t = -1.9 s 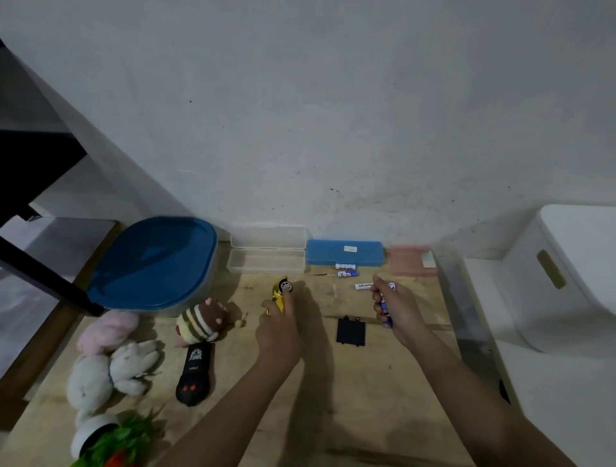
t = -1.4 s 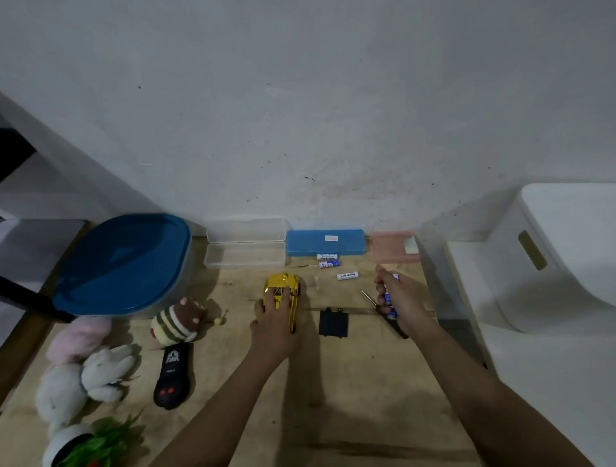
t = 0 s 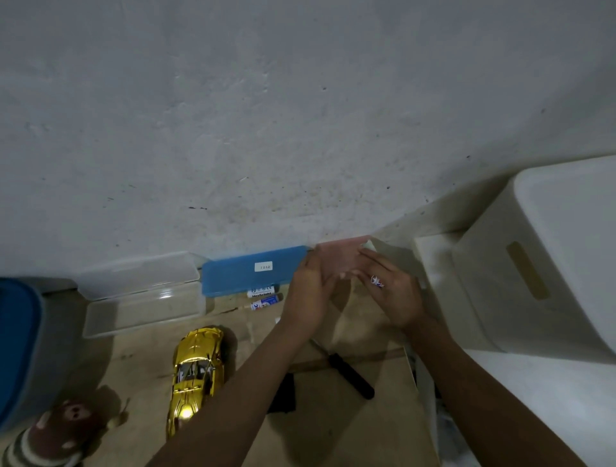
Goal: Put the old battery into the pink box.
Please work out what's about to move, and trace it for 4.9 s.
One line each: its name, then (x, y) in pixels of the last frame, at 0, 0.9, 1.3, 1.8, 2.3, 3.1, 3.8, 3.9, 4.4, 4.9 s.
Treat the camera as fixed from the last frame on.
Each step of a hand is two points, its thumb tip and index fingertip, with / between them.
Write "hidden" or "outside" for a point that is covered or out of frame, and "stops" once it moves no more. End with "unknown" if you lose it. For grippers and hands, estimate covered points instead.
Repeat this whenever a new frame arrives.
gold toy car: (196, 383) (196, 383) (196, 383) (196, 383) (196, 383) (196, 383) (196, 383) (196, 383) (196, 383) (201, 366)
bunch of blue-and-white batteries: (377, 282) (382, 260) (384, 243) (376, 247) (346, 267) (349, 273) (350, 269) stops
pink plastic box: (345, 257) (349, 260) (353, 258) (351, 255) (355, 251) (353, 268) stops
left hand: (338, 265)/(327, 245) (344, 275)/(328, 252) (342, 275)/(330, 250) (340, 281)/(326, 256) (339, 285)/(328, 260) (336, 286)/(332, 265) (343, 280)/(332, 259) (341, 281)/(335, 261) (270, 341)/(255, 307) (223, 378)/(189, 332)
right hand: (356, 266)/(355, 259) (363, 246)/(360, 244) (360, 234)/(363, 225) (354, 238)/(372, 241) (339, 275)/(330, 258) (362, 288)/(365, 276) (354, 289)/(355, 267) (355, 288)/(353, 267) (314, 285)/(297, 272) (270, 309)/(253, 293)

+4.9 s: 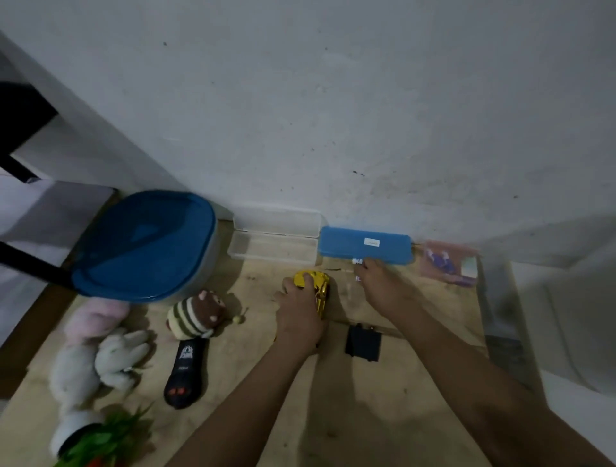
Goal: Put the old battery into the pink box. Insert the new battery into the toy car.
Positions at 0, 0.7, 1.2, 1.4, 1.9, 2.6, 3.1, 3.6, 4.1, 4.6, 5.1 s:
gold toy car: (308, 300) (343, 264) (339, 268) (337, 262) (342, 247) (337, 224) (330, 246) (339, 240) (310, 254) (320, 248) (324, 247)
blue-and-white battery: (359, 276) (362, 240) (351, 243) (337, 241) (342, 230) (335, 213) (329, 238) (337, 233) (310, 244) (317, 239) (320, 236)
white battery: (381, 289) (381, 289) (381, 289) (381, 289) (381, 289) (381, 289) (381, 289) (381, 289) (383, 290) (335, 242) (317, 247)
left hand: (321, 316)/(305, 272) (329, 242)/(318, 202) (352, 308)/(312, 195) (354, 306)/(309, 195) (355, 291)/(302, 180) (352, 267)/(301, 175) (338, 290)/(304, 201) (343, 283)/(314, 195) (321, 291)/(288, 215) (333, 285)/(297, 205) (339, 290)/(305, 201)
right hand: (367, 278)/(354, 262) (373, 231)/(381, 234) (360, 236)/(372, 239) (354, 232)/(359, 235) (359, 228)/(365, 227) (347, 210)/(355, 207) (343, 237)/(358, 229) (350, 230)/(359, 225) (390, 289)/(379, 278) (332, 243)/(328, 237) (321, 253)/(319, 247)

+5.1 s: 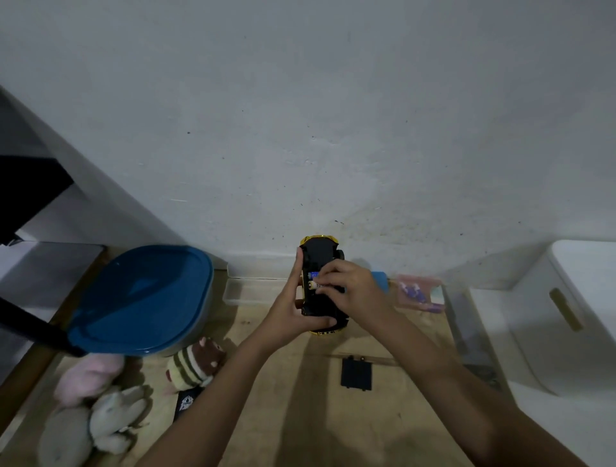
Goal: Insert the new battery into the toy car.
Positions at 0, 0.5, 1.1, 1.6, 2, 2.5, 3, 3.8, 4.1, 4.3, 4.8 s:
gold toy car: (321, 284) (313, 289) (317, 269) (318, 267) (322, 265) (302, 293) (292, 287) (300, 275) (297, 271) (292, 273) (290, 289)
blue-and-white battery: (317, 275) (310, 280) (316, 262) (318, 260) (321, 258) (301, 286) (290, 279) (298, 266) (296, 262) (289, 264) (288, 281)
white battery: (314, 285) (309, 289) (318, 269) (319, 267) (322, 266) (303, 292) (292, 283) (301, 274) (298, 274) (292, 278) (288, 298)
white battery: (351, 298) (351, 298) (351, 298) (351, 298) (351, 298) (351, 298) (341, 306) (307, 280) (303, 280) (296, 284) (291, 302)
left hand: (336, 321)/(302, 247) (329, 323)/(297, 251) (331, 302)/(295, 235) (333, 302)/(295, 232) (330, 302)/(297, 229) (314, 326)/(283, 261) (306, 318)/(271, 259) (316, 310)/(277, 243) (315, 310)/(272, 236) (309, 314)/(263, 238) (305, 334)/(263, 251)
right hand: (318, 290)/(315, 285) (314, 290)/(309, 289) (307, 271)/(335, 240) (307, 270)/(326, 239) (311, 267)/(332, 240) (365, 311)/(354, 301) (350, 312)/(346, 299) (317, 276)/(320, 265) (316, 276)/(319, 270) (310, 282)/(315, 281) (301, 299)/(311, 298)

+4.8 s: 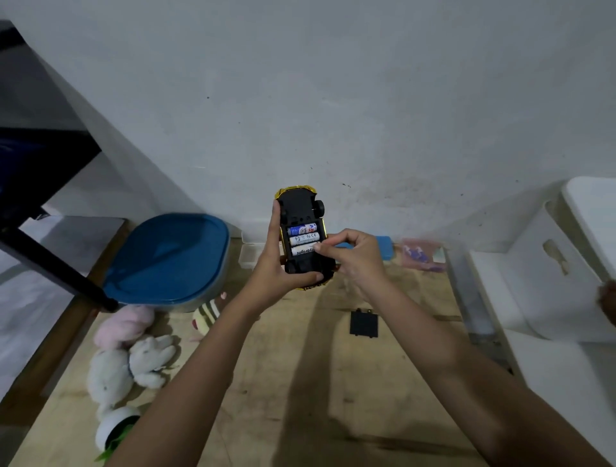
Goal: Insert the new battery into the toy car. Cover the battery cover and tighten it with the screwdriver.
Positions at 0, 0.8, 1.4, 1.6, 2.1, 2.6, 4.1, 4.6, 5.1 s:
gold toy car: (304, 237) (283, 299) (296, 271) (313, 254) (326, 235) (325, 225) (332, 225) (326, 221) (328, 220)
blue-and-white battery: (302, 229) (281, 291) (294, 262) (308, 245) hidden hidden hidden hidden hidden
white battery: (304, 238) (283, 299) (296, 271) (311, 254) hidden hidden hidden hidden hidden
white battery: (305, 248) (285, 308) (298, 279) (313, 264) hidden hidden hidden hidden hidden
black battery cover: (364, 324) (364, 324) (364, 257) (338, 232) (325, 233) (326, 222) (332, 224) (327, 221) (328, 219)
left hand: (318, 276)/(279, 203) (298, 335)/(259, 268) (312, 306)/(271, 239) (325, 290)/(287, 218) (335, 275)/(304, 196) (336, 259)/(306, 182) (340, 264)/(312, 183) (334, 261)/(305, 179) (333, 260)/(307, 178)
right hand: (314, 247)/(323, 245) (361, 334)/(376, 320) (379, 258)/(383, 253) (353, 227)/(358, 222) (337, 222)/(342, 216) (343, 212)/(349, 213) (350, 211)/(351, 211) (347, 207)/(346, 210) (349, 204)/(347, 207)

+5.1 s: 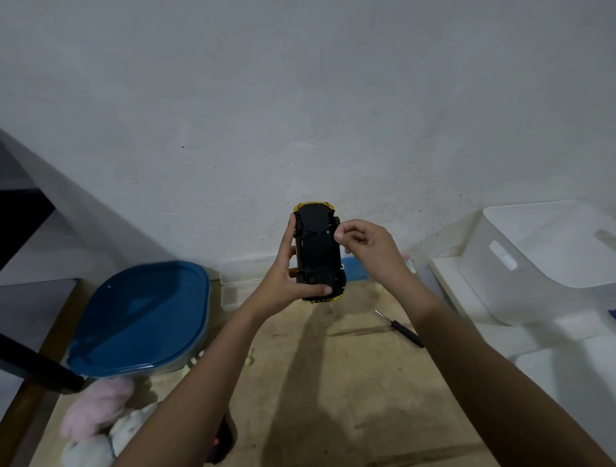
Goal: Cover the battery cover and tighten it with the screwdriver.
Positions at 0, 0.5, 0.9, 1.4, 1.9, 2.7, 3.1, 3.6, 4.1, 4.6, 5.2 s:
gold toy car: (319, 251) (316, 252) (316, 250) (317, 256) (305, 265) (308, 300) (297, 276) (292, 256) (295, 253) (290, 255) (284, 251)
black battery cover: (319, 250) (316, 252) (316, 251) (317, 258) (306, 265) (309, 299) (297, 275) (292, 255) (295, 251) (291, 253) (287, 250)
black-handled screwdriver: (400, 328) hidden hidden hidden hidden (397, 325) (366, 260) (324, 223) (328, 220) (320, 226) (310, 222)
left hand: (330, 289)/(293, 214) (329, 288)/(291, 213) (308, 247)/(287, 211) (309, 253)/(293, 216) (301, 261)/(285, 228) (308, 301)/(289, 269) (298, 279)/(275, 245) (293, 258)/(266, 225) (297, 254)/(269, 220) (297, 253)/(270, 218) (287, 250)/(264, 215)
right hand: (336, 234)/(334, 237) (329, 240)/(332, 234) (323, 242)/(332, 235) (322, 251)/(328, 241) (312, 274)/(319, 259) (407, 339)/(399, 334) (373, 267)/(372, 261) (329, 224)/(329, 224) (335, 219)/(335, 220) (322, 230)/(326, 223) (311, 219)/(320, 217)

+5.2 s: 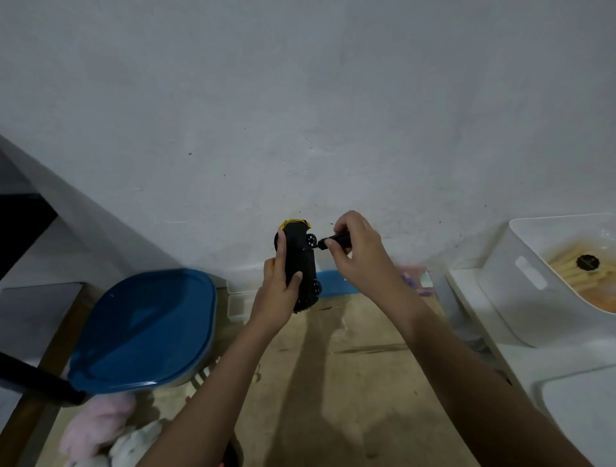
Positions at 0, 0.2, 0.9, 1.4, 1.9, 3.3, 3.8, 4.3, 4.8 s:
gold toy car: (298, 265) (299, 263) (304, 256) (303, 256) (304, 256) (302, 253) (294, 238) (296, 299) (347, 328)
black battery cover: (301, 264) (302, 262) (307, 254) (306, 255) (307, 254) (306, 253) (299, 239) (298, 298) hidden
black-handled screwdriver: (331, 243) (333, 238) (336, 232) (337, 231) (335, 232) (339, 232) (334, 238) (374, 265) (399, 297)
left hand: (301, 263)/(278, 226) (302, 262)/(278, 225) (308, 255)/(285, 217) (307, 255)/(283, 217) (308, 254)/(281, 217) (304, 256)/(286, 215) (298, 247)/(281, 205) (297, 298)/(281, 260) (341, 351)/(329, 319)
right hand: (329, 233)/(339, 231) (331, 231)/(341, 226) (333, 219)/(340, 212) (329, 220)/(337, 210) (327, 221)/(345, 218) (335, 228)/(345, 227) (349, 226)/(342, 252) (384, 259)/(375, 274) (405, 294)/(391, 293)

